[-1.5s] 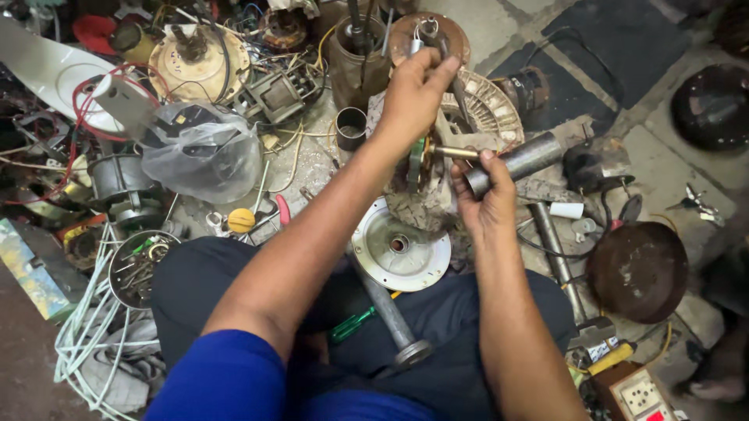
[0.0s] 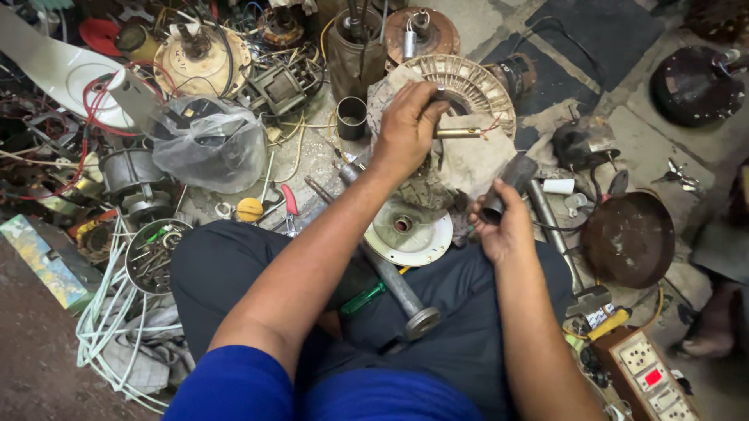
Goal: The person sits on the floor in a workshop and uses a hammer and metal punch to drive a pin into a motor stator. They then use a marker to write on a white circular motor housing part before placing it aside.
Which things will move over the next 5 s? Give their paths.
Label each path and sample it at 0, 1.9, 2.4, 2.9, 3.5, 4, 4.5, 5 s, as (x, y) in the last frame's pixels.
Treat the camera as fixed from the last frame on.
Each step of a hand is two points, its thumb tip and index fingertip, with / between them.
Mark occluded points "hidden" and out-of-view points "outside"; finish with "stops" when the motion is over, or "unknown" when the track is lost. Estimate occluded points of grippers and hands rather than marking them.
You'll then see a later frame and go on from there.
thick steel pipe: (508, 187) (518, 152) (507, 162) (523, 150) (521, 151) (518, 153) (540, 154) (701, 95)
copper-wound motor stator with shaft: (424, 134) (416, 122) (430, 126) (436, 141) (442, 147) (438, 147) (435, 149) (435, 154)
thin metal punch: (437, 98) hidden hidden hidden (437, 110) (451, 93) (450, 107) (452, 115)
left hand: (444, 106)/(439, 92) (416, 91)/(423, 69) (419, 89)/(420, 91) (453, 93)/(451, 74) (452, 110)/(449, 100) (457, 101)/(454, 89) (452, 122)/(451, 106) (454, 128)/(454, 114)
right hand: (499, 180)/(493, 187) (476, 176)/(489, 169) (482, 162)/(493, 145) (489, 147)/(490, 140) (487, 146)/(493, 140) (488, 144)/(487, 146) (500, 163)/(528, 152) (542, 139)/(608, 91)

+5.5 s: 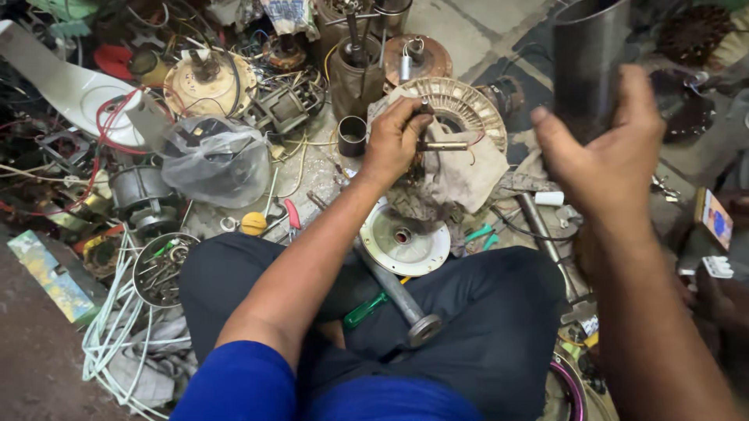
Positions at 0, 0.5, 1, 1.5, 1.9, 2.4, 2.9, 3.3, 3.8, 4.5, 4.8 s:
thick steel pipe: (588, 68) (626, 59) (543, 108) (629, 82) (577, 89) (565, 95) (584, 85) (545, 83) (579, 78) (621, 87) (489, 138)
copper-wound motor stator with shaft: (415, 150) (420, 151) (427, 158) (429, 149) (425, 148) (423, 142) (430, 145) (426, 151) (431, 150) (432, 153) (440, 156)
thin metal punch: (423, 109) (434, 113) (437, 114) (441, 115) (432, 110) (427, 106) (435, 107) (434, 110) (449, 117) stops
left hand: (425, 119)/(423, 109) (438, 125)/(435, 114) (444, 132)/(441, 118) (446, 123)/(443, 110) (436, 118)/(435, 107) (429, 114)/(431, 104) (437, 117)/(438, 105) (440, 119)/(442, 111) (449, 128)/(450, 115) (450, 131)/(451, 119) (453, 133)/(455, 123)
right hand: (540, 116)/(580, 89) (558, 78)/(590, 59) (509, 148)/(549, 126) (542, 99)/(612, 63) (523, 114)/(579, 73) (513, 94)/(568, 63) (524, 100)/(601, 40) (498, 114)/(550, 83) (519, 103)/(586, 56) (557, 116)/(602, 93) (493, 164)/(532, 144)

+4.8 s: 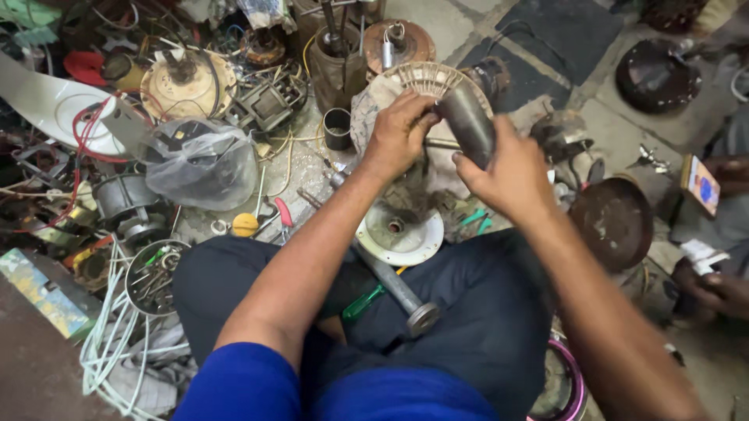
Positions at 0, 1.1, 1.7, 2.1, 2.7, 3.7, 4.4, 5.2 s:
thick steel pipe: (468, 122) (475, 133) (481, 149) (493, 103) (498, 93) (651, 58) (657, 47) (476, 160)
copper-wound motor stator with shaft: (420, 143) (407, 132) (413, 138) (413, 142) (409, 146) (403, 144) (408, 143) (404, 151)
thin metal punch: (422, 103) (404, 98) (424, 95) (426, 99) (422, 102) (414, 103) (419, 102) (402, 118)
left hand: (432, 118)/(434, 107) (416, 103)/(415, 89) (427, 105)/(424, 95) (429, 111)/(425, 99) (423, 115)/(421, 101) (413, 114)/(411, 102) (423, 113)/(419, 102) (412, 124)/(407, 114)
right hand: (474, 148)/(513, 125) (445, 131)/(445, 129) (453, 144)/(459, 147) (471, 133)/(500, 90) (482, 122)/(518, 87) (512, 86)/(547, 51) (575, 71)/(668, 13) (458, 148)/(450, 152)

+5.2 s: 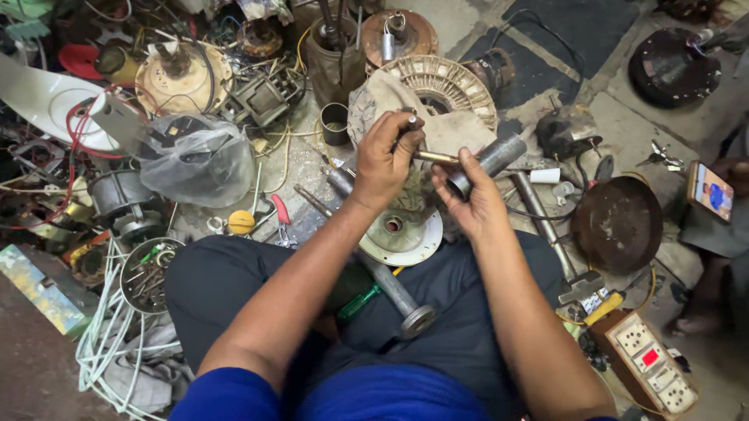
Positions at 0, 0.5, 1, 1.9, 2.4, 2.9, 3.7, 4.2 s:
thick steel pipe: (487, 166) (486, 162) (490, 160) (490, 153) (496, 153) (566, 94) (476, 383) (470, 377)
copper-wound motor stator with shaft: (412, 157) (408, 155) (405, 154) (399, 140) (412, 147) (414, 144) (402, 140) (394, 137)
thin metal punch: (410, 124) (412, 120) (417, 102) (395, 73) (419, 102) (411, 96) (386, 99) (380, 96)
left hand: (420, 130)/(415, 120) (416, 115)/(414, 110) (425, 111)/(417, 100) (405, 86)/(406, 82) (425, 113)/(419, 100) (418, 110)/(413, 98) (393, 91)/(399, 94) (377, 80)/(387, 80)
right hand: (468, 154)/(460, 157) (464, 156)/(458, 156) (462, 157)/(465, 156) (454, 151)/(465, 146) (459, 148)/(466, 147) (502, 128)/(546, 102) (476, 392)/(486, 372) (436, 126)/(428, 136)

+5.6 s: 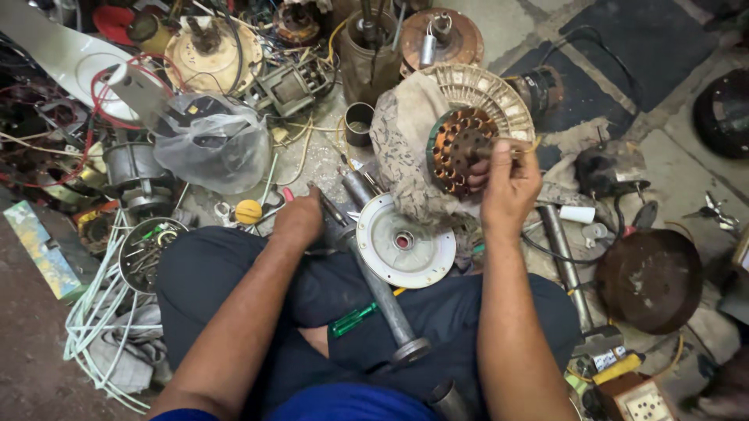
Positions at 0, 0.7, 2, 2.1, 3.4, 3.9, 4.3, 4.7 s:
thin metal punch: (320, 207) hidden (312, 226) stops
white circular motor housing cover: (405, 241) (405, 241) (416, 246) (412, 247) (244, 197) (360, 160) (291, 130) (464, 259)
black marker with blue tip: hidden hidden hidden hidden (395, 229) (362, 280) (521, 282) (541, 352)
left hand: (311, 211)/(313, 199) (316, 215)/(313, 210) (380, 235)/(366, 226) (377, 234)/(363, 225) (206, 223)/(219, 203) (320, 203)/(338, 212) (266, 167)/(283, 171) (420, 281)/(428, 276)
right hand: (499, 144)/(494, 147) (547, 154)/(550, 153) (538, 162)/(539, 158) (538, 162)/(538, 158) (402, 247)/(411, 237) (375, 284)/(366, 287) (502, 305)/(534, 253) (501, 331)/(523, 290)

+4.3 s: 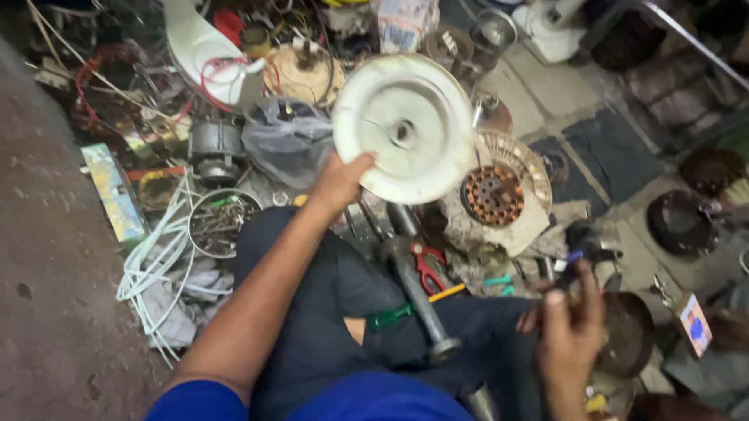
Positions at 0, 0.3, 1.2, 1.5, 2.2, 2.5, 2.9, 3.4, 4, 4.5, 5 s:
white circular motor housing cover: (403, 130) (498, 270) (505, 295) stops
black marker with blue tip: (564, 278) (590, 319) (504, 283) (506, 282) (508, 283) (509, 281) (509, 280) (511, 280) (510, 280) (521, 284) (521, 282)
left hand: (373, 152)/(376, 161) (466, 274)/(466, 275) (469, 301)/(476, 293) (470, 300)/(476, 291) stops
right hand: (550, 291)/(573, 260) (559, 303)/(577, 277) (492, 277)/(498, 271) (494, 276)/(500, 270) (496, 276)/(502, 271) (497, 274)/(503, 269) (498, 273)/(504, 269) (499, 273)/(505, 268) (499, 274)/(505, 270) (510, 276)/(518, 272) (509, 273)/(517, 269)

